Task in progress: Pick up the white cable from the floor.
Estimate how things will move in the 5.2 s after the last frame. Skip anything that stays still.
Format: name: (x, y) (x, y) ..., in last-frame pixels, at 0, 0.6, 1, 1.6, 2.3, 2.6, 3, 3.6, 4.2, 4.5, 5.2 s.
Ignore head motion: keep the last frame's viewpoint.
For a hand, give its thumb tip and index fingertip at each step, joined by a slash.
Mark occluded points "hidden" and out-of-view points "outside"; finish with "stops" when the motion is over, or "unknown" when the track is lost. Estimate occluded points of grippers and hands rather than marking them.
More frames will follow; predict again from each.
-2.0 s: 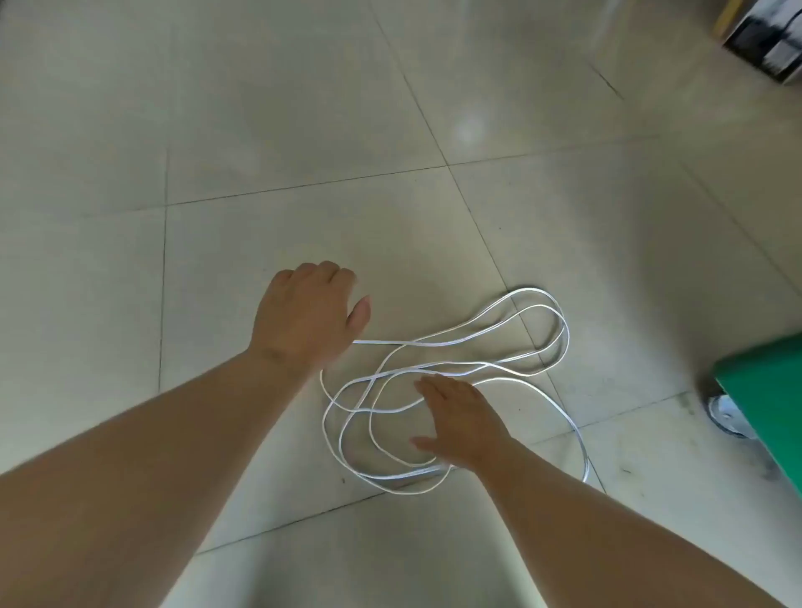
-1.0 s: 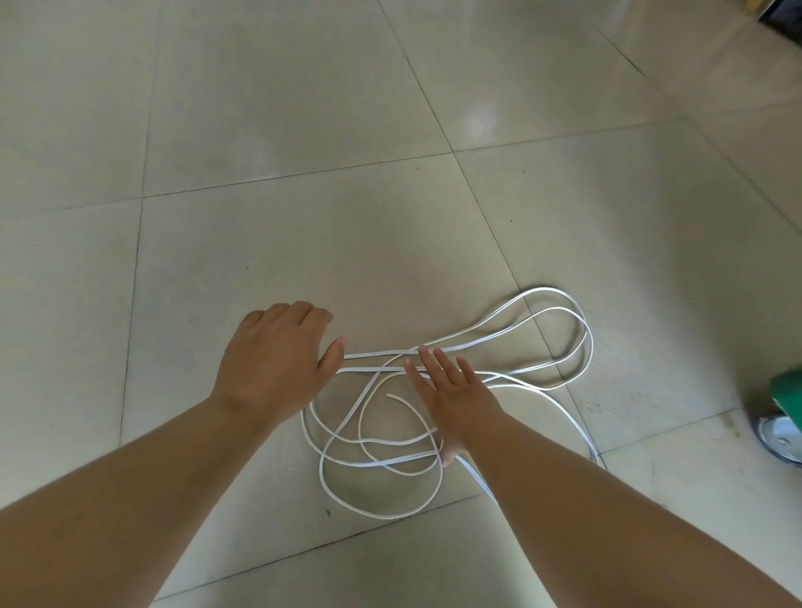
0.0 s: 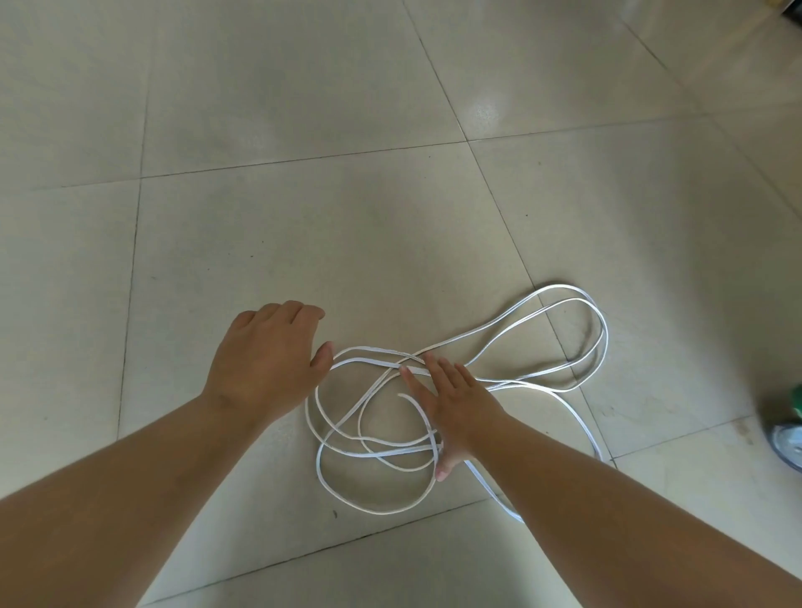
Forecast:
white cable: (451, 386) (440, 396) (438, 398) (441, 411) (448, 422) (448, 422) (445, 418) (443, 408) (442, 410) (447, 415) (457, 390)
left hand: (327, 339)/(316, 308) (308, 343)/(304, 311) (299, 351)/(294, 316) (297, 353)/(295, 320) (304, 359)/(302, 327) (309, 354)/(308, 323) (305, 360)/(304, 326) (297, 364)/(298, 333) (296, 357)/(296, 328) (299, 352)/(301, 321) (287, 310)/(292, 278)
right hand: (433, 471)/(402, 357) (392, 456)/(398, 356) (394, 458)/(395, 343) (409, 444)/(402, 379) (418, 498)/(408, 418) (420, 484)/(412, 406) (406, 450)/(405, 383) (398, 439)/(388, 377) (421, 410)/(419, 394) (439, 453)/(437, 440) (453, 376)/(452, 364)

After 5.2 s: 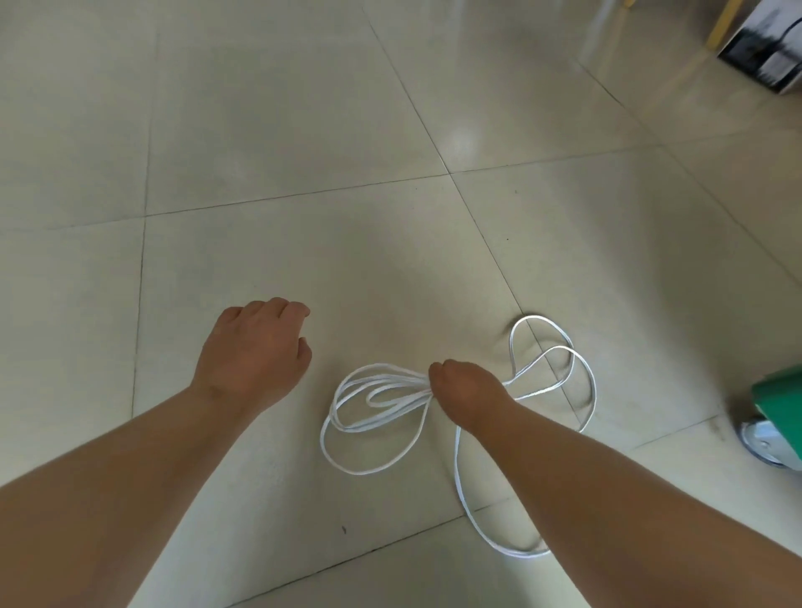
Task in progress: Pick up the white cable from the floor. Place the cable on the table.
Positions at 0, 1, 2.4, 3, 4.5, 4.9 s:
white cable: (454, 404) outside outside outside outside outside

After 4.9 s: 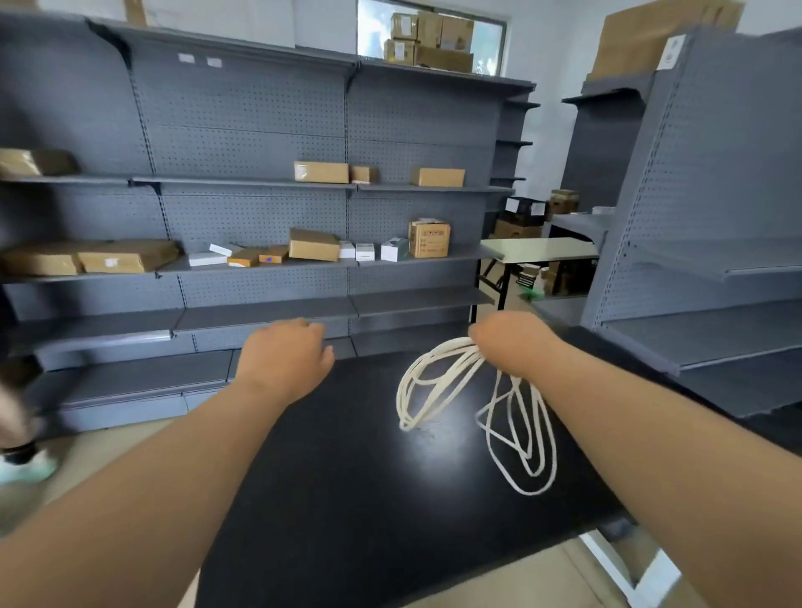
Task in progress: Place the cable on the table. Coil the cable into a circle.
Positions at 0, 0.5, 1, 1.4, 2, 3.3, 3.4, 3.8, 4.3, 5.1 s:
white cable: (476, 396) (400, 489) (400, 489) (400, 489) (400, 489) (398, 480) (401, 475) (411, 461) (423, 310) (423, 291)
left hand: (326, 337)/(310, 343) (380, 345)/(365, 348) (426, 357)/(413, 362) (415, 399)/(402, 404) (388, 470)/(374, 472) (373, 489)/(361, 496) (370, 473)/(359, 480) (389, 341)/(377, 348) (447, 234)/(453, 243) (447, 231)/(454, 230)
right hand: (495, 339)/(482, 335) (439, 397)/(433, 377) (507, 389)/(500, 382) (501, 420)/(493, 413) (453, 502)/(452, 499) (448, 521)/(433, 524) (434, 507)/(429, 511) (438, 315)/(438, 328) (509, 163)/(500, 164) (507, 254)/(494, 245)

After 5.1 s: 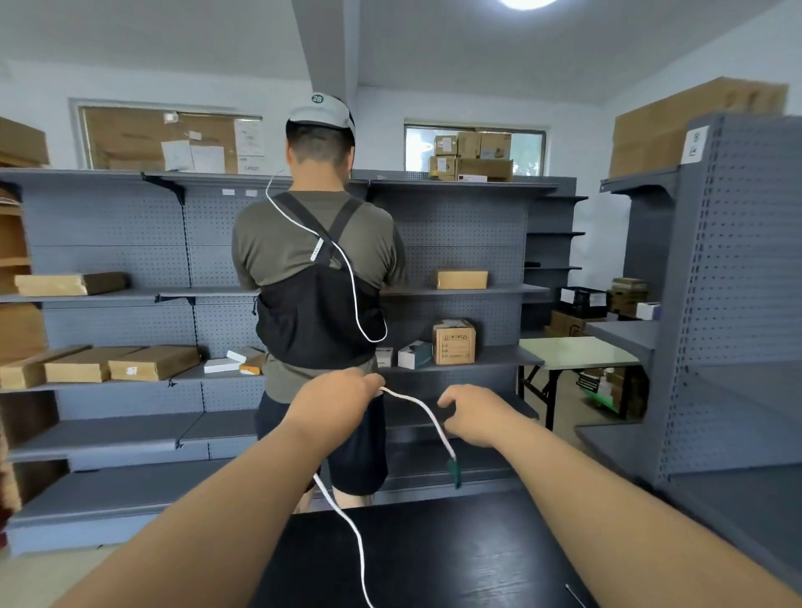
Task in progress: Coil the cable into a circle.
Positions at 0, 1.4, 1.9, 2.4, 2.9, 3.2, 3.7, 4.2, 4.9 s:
white cable: (370, 445) (397, 431) (412, 439) (409, 441) (418, 448) (425, 448) (413, 443) (398, 477) (403, 504)
left hand: (353, 390)/(368, 387) (355, 424)/(369, 422) (376, 435)/(381, 440) (363, 426)/(381, 432) (401, 472)/(391, 439) (397, 481)/(395, 446) (377, 440)/(382, 418) (384, 456)/(381, 406) (381, 451)/(378, 389)
right hand: (447, 420)/(436, 401) (451, 392)/(453, 401) (457, 404)/(458, 411) (458, 415)/(456, 422) (464, 425)/(465, 429) (469, 429)/(470, 433) (456, 444)/(459, 446) (391, 412)/(379, 401) (378, 438)/(383, 443)

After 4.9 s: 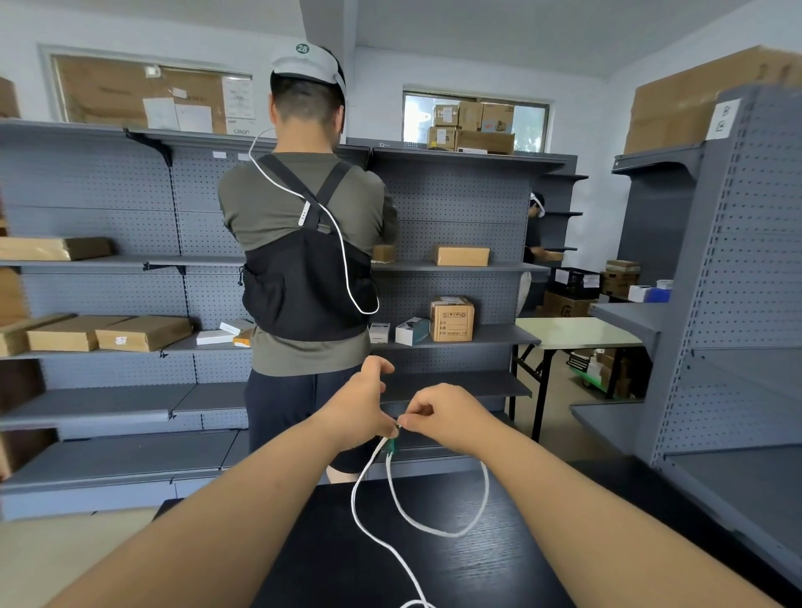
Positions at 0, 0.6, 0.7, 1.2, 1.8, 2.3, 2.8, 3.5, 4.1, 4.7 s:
white cable: (416, 483) (419, 485) (418, 478) (409, 451) (396, 456) (403, 451) (402, 443) (407, 449) (412, 441) (416, 440)
left hand: (398, 431)/(394, 367) (410, 428)/(400, 386) (412, 429)/(404, 401) (396, 409)/(395, 411) (386, 387)/(377, 394) (371, 406)/(370, 411) (352, 413)/(369, 395) (387, 411)/(384, 425) (381, 408)/(381, 413) (384, 431)/(374, 451)
right hand: (395, 417)/(400, 422) (406, 412)/(418, 429) (413, 403)/(422, 422) (441, 381)/(437, 391) (413, 402)/(414, 377) (436, 385)/(435, 386) (464, 405)/(455, 393) (445, 385)/(447, 395) (459, 391)/(455, 404) (466, 392)/(457, 405)

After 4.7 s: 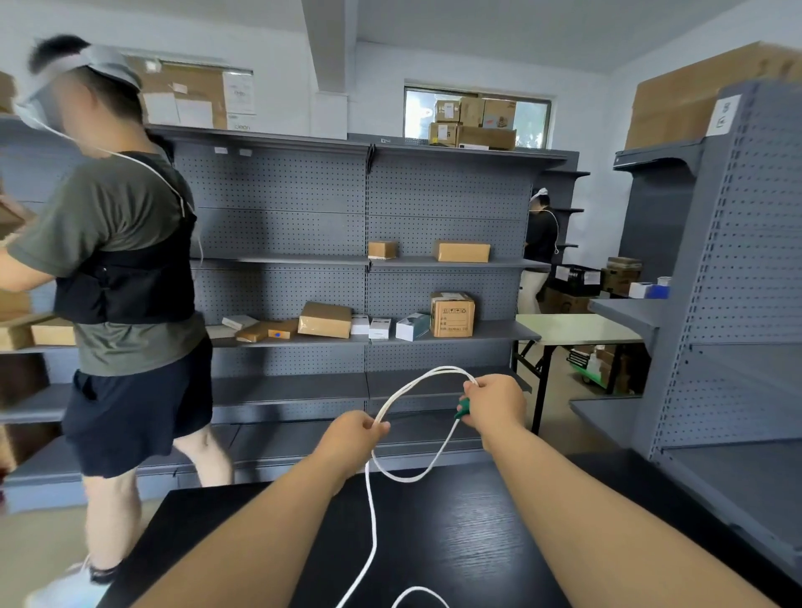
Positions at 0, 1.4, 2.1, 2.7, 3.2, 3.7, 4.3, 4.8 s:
white cable: (416, 430) (413, 404) (419, 388) (418, 378) (433, 368) (432, 361) (410, 403) (412, 456)
left hand: (385, 421)/(375, 441) (369, 389)/(373, 401) (378, 390)/(382, 396) (374, 373)/(385, 379) (389, 376)/(397, 376) (420, 404)/(376, 349) (359, 398)/(368, 348) (372, 413)/(374, 395)
right hand: (465, 384)/(457, 396) (455, 389)/(449, 395) (456, 394)/(452, 394) (440, 394)/(442, 397) (432, 403)/(433, 407) (422, 402)/(423, 409) (428, 385)/(472, 340) (420, 404)/(419, 406)

